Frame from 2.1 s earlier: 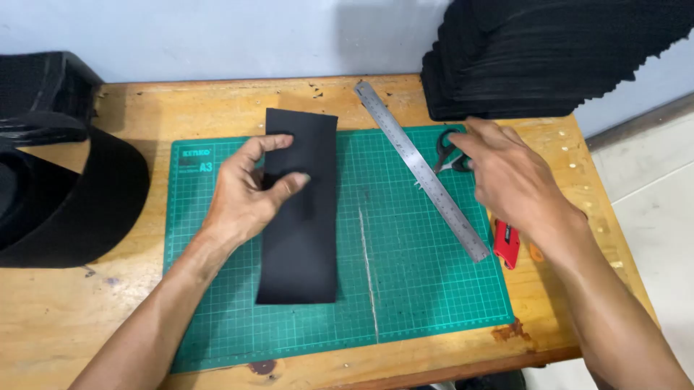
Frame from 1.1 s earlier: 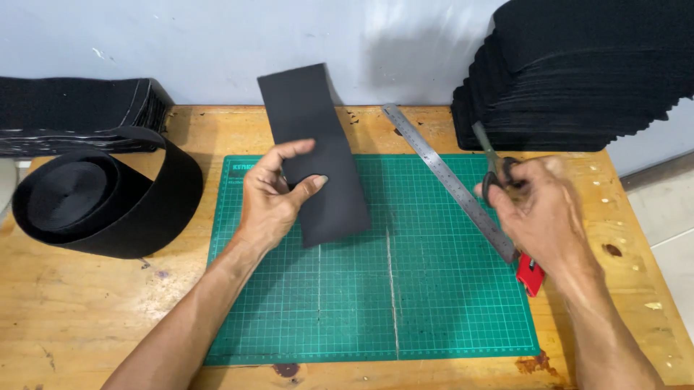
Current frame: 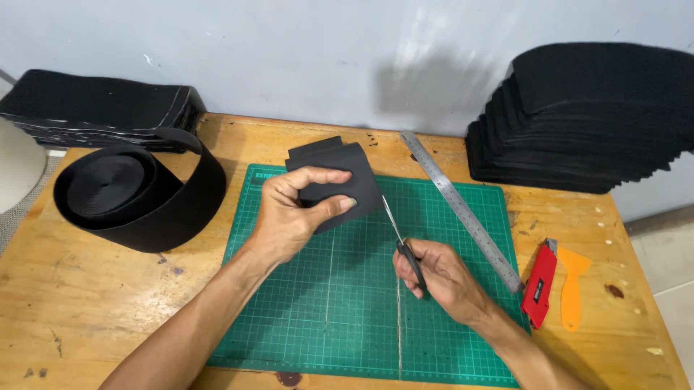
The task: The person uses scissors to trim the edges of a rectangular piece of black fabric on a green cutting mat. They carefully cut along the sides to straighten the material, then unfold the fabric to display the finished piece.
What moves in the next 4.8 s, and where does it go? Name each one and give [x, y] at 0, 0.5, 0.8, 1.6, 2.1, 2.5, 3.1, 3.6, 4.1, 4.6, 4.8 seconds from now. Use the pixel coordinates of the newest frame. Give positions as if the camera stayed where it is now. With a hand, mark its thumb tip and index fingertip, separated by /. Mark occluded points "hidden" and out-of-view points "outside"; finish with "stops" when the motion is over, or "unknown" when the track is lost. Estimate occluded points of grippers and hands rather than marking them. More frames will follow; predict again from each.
rectangular black fabric piece: [342, 182] [345, 192] [348, 193] [351, 195] [352, 198] [355, 201] [364, 206] [357, 196] [359, 199] [368, 208] [364, 202]
left hand: [352, 203]/[348, 178] [357, 211]/[354, 185] [358, 212]/[353, 183] [361, 218]/[359, 188] [362, 219]/[359, 189] [365, 223]/[364, 193] [374, 234]/[372, 188] [365, 214]/[362, 180] [370, 220]/[362, 182] [375, 225]/[369, 189] [367, 214]/[368, 187]

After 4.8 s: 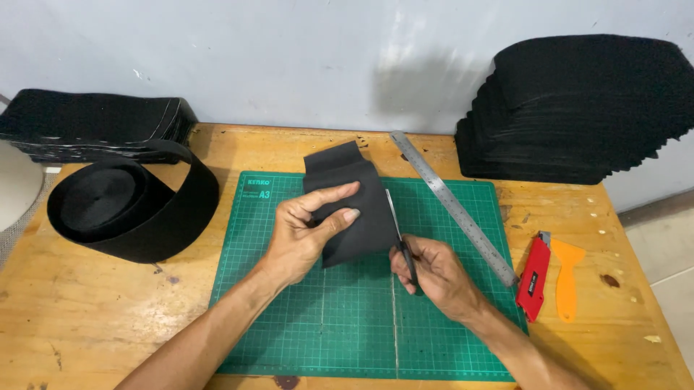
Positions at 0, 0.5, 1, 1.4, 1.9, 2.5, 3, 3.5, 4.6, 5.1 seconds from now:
rectangular black fabric piece: [352, 203] [338, 175] [355, 204] [355, 204] [357, 205] [359, 207] [342, 192] [346, 196] [352, 203] [353, 207]
black-handled scissors: [402, 241] [398, 244] [401, 243] [403, 243] [404, 242] [417, 230] [417, 227] [403, 244] stops
left hand: [355, 215]/[355, 188] [348, 211]/[344, 185] [355, 218]/[351, 188] [360, 222]/[357, 191] [361, 225]/[358, 194] [366, 227]/[364, 196] [345, 206]/[335, 174] [351, 213]/[344, 183] [357, 222]/[351, 188] [360, 226]/[354, 194]
right hand: [399, 252]/[396, 272] [411, 258]/[399, 276] [396, 260]/[399, 277] [398, 258]/[402, 277] [399, 256]/[403, 276] [399, 250]/[411, 254] [410, 243]/[407, 254] [399, 259]/[400, 278] [398, 258]/[401, 270] [398, 251]/[398, 268]

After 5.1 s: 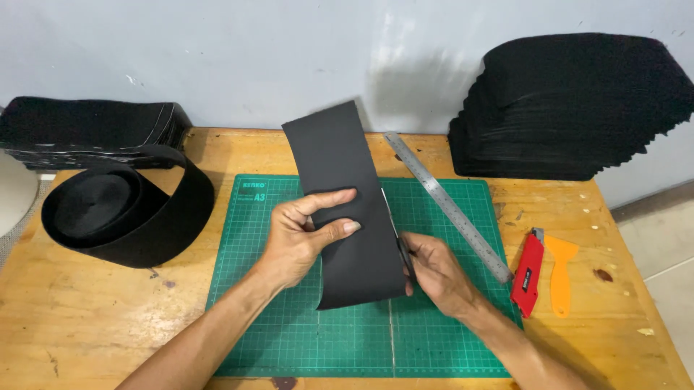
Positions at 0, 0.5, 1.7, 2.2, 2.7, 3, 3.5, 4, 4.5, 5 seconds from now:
rectangular black fabric piece: [347, 208] [350, 215] [353, 219] [352, 246] [356, 250] [357, 254] [363, 265] [365, 268] [367, 265] [363, 260]
left hand: [354, 227]/[348, 195] [357, 227]/[354, 195] [362, 233]/[358, 190] [353, 223]/[348, 186] [361, 231]/[356, 193] [360, 231]/[358, 195] [358, 228]/[356, 191] [361, 231]/[359, 196] [365, 236]/[360, 195] [357, 224]/[352, 192]

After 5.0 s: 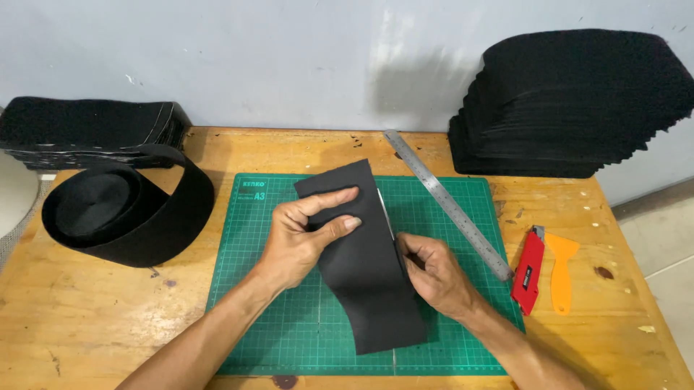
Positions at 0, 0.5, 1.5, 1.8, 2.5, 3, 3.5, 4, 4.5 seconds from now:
rectangular black fabric piece: [363, 258] [363, 260] [367, 270] [366, 267] [371, 271] [367, 272] [373, 274] stops
left hand: [357, 222]/[352, 190] [360, 225]/[355, 192] [362, 224]/[357, 197] [366, 227]/[358, 199] [365, 226]/[358, 197] [364, 223]/[357, 195] [369, 231]/[363, 201] stops

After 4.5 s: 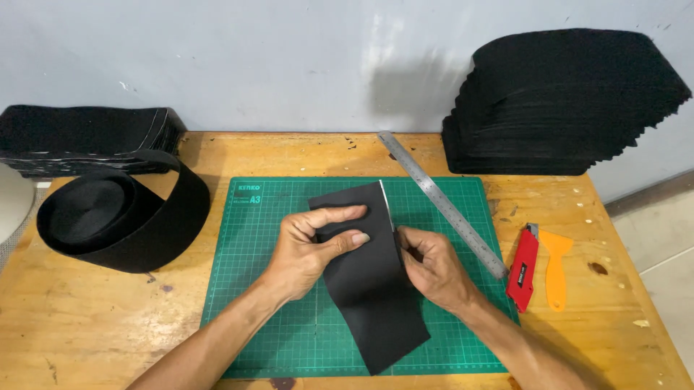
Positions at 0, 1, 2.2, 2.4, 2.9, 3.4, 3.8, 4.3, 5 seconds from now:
rectangular black fabric piece: [369, 274] [366, 274] [304, 264] [305, 264] [321, 283] [330, 278] [329, 263] [338, 241] [338, 244]
black-handled scissors: [395, 232] [395, 234] [537, 189] [528, 188] [444, 206] [428, 208] [421, 214] [403, 226] [398, 230]
left hand: [365, 238]/[360, 208] [363, 235]/[358, 206] [308, 216]/[304, 163] [308, 222]/[291, 154] [338, 235]/[317, 163] [347, 246]/[339, 192] [333, 220]/[342, 225] [378, 262]/[357, 230] [377, 260]/[345, 216]
right hand: [387, 247]/[395, 265] [390, 250]/[395, 265] [522, 212]/[483, 185] [516, 211]/[479, 178] [424, 227]/[440, 208] [410, 230]/[429, 210] [404, 235]/[424, 213] [388, 248]/[408, 224] [382, 250]/[402, 231]

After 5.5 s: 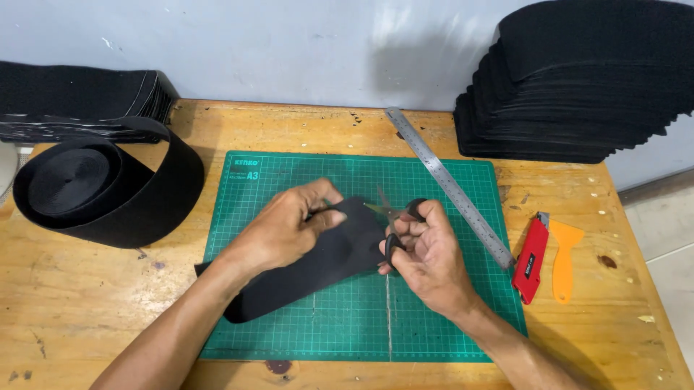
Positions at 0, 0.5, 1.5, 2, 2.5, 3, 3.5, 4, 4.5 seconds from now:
rectangular black fabric piece: [312, 263] [340, 215] [311, 177] [326, 150] [330, 149] [334, 153] [339, 159] [344, 161] [345, 161]
black-handled scissors: [395, 222] [417, 211] [383, 236] [462, 193] [482, 189] [459, 183] [411, 224] stops
left hand: [335, 216]/[342, 214] [381, 241]/[334, 210] [336, 190]/[322, 184] [352, 163]/[343, 159] [358, 162]/[347, 158] [356, 167]/[346, 164] [362, 174]/[355, 166] [368, 177]/[352, 178] [370, 177]/[355, 174]
right hand: [384, 244]/[401, 219] [397, 231]/[419, 211] [381, 253]/[388, 273] [456, 210]/[440, 220] [503, 203]/[439, 211] [473, 185]/[427, 204] [401, 241]/[401, 255] [406, 247]/[404, 258] [408, 249]/[404, 259]

